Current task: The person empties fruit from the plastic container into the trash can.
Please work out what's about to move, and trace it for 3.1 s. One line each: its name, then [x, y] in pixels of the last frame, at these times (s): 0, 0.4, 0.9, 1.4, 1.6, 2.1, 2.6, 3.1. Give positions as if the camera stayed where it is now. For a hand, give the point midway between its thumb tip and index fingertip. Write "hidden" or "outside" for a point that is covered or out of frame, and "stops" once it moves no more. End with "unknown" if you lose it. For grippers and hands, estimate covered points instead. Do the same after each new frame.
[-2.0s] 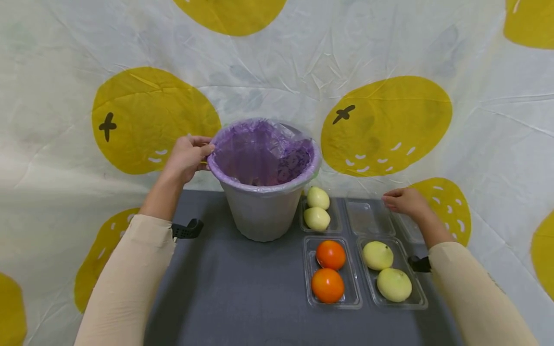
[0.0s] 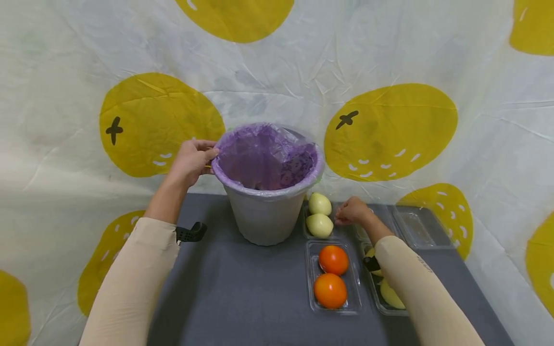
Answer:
small clear plastic container: [323, 222] [327, 216] [333, 211] [342, 204] [345, 201] [354, 183] [361, 153] [354, 133]
small pale yellow pear: [319, 204] [324, 200] [332, 193] [340, 186] [343, 183] [352, 163] [358, 134] [352, 117]
small pale yellow pear: [319, 226] [324, 220] [330, 214] [338, 208] [341, 206] [351, 187] [357, 160] [350, 141]
right hand: [342, 216] [347, 211] [356, 203] [364, 197] [368, 194] [379, 175] [388, 145] [381, 127]

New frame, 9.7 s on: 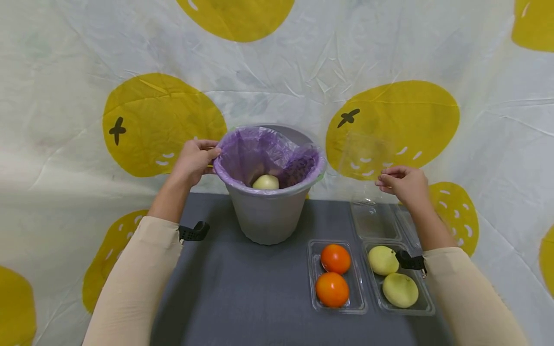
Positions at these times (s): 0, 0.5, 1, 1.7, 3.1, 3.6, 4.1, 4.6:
small clear plastic container: [364, 168] [340, 199] [332, 213] [327, 219] stops
right hand: [388, 173] [367, 197] [359, 208] [351, 214] [379, 213] [400, 229] [418, 242] [421, 262]

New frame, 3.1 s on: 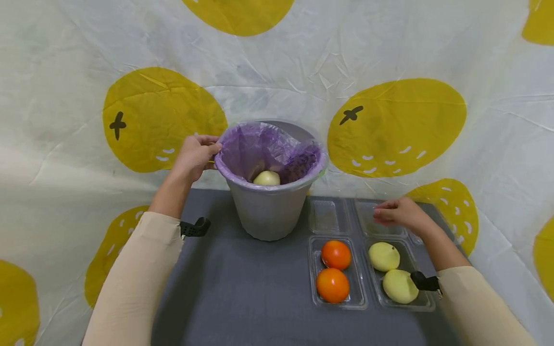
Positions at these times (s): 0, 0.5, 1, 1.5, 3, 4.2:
large clear plastic container: [396, 275] [396, 275] [396, 275] [397, 274] [398, 271] [383, 233]
yellow-green pear with stem: [383, 257] [383, 257] [383, 257] [383, 257] [383, 253] [369, 216]
large yellow-green pear: [400, 286] [400, 286] [400, 286] [400, 286] [401, 282] [384, 243]
right hand: [381, 211] [402, 227] [420, 240] [422, 261] [415, 264] [401, 227]

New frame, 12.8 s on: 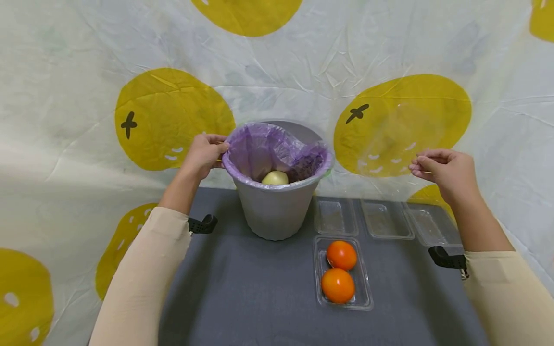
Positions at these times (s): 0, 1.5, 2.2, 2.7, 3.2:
large clear plastic container: [402, 140] [402, 271] [402, 278] stops
right hand: [423, 158] [428, 265] [427, 275] [438, 253] [417, 242]

